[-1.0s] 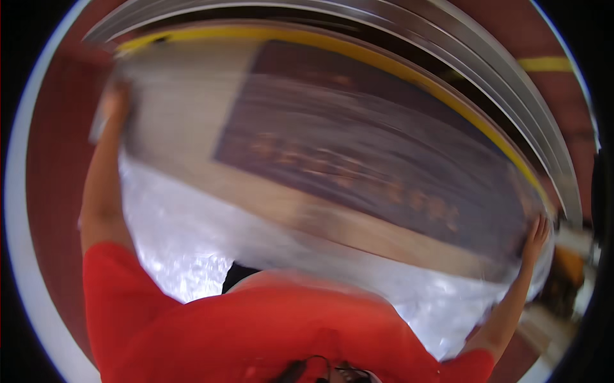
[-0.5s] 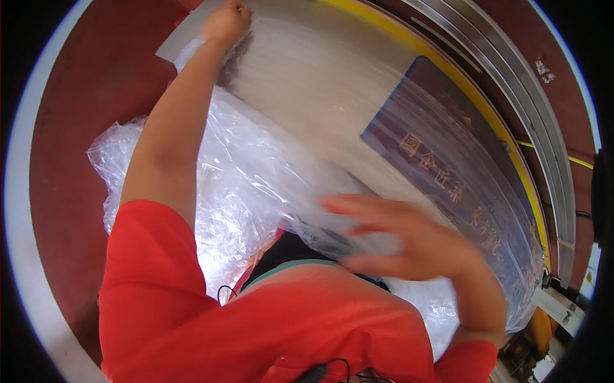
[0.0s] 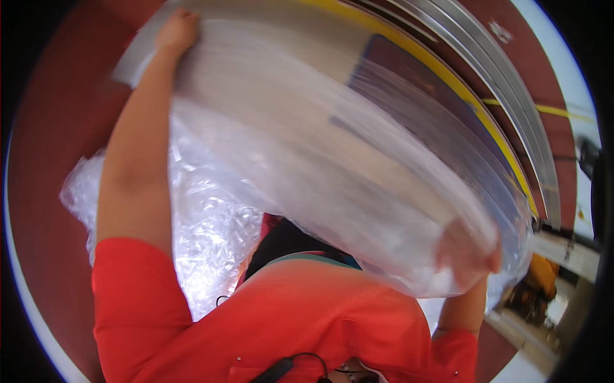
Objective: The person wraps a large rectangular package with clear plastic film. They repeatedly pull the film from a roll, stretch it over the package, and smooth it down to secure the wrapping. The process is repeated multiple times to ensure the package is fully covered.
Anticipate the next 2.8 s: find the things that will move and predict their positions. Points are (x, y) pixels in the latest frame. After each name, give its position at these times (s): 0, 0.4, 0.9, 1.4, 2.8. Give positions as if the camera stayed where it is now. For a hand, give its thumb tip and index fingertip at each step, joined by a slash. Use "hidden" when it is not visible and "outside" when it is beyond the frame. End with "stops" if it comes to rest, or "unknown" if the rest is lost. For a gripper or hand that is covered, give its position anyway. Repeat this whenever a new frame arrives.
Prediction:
clear plastic film sheet: (321, 168) (466, 208) (418, 192) (459, 201) (431, 189)
left hand: (195, 14)/(188, 16) (178, 17)/(171, 20) (162, 23)/(156, 26) (135, 47)/(128, 52) (111, 32)/(115, 36)
right hand: (489, 248)/(470, 224) (559, 295)/(569, 290) (507, 214)/(514, 205) (552, 246)/(560, 250) (531, 205)/(528, 205)

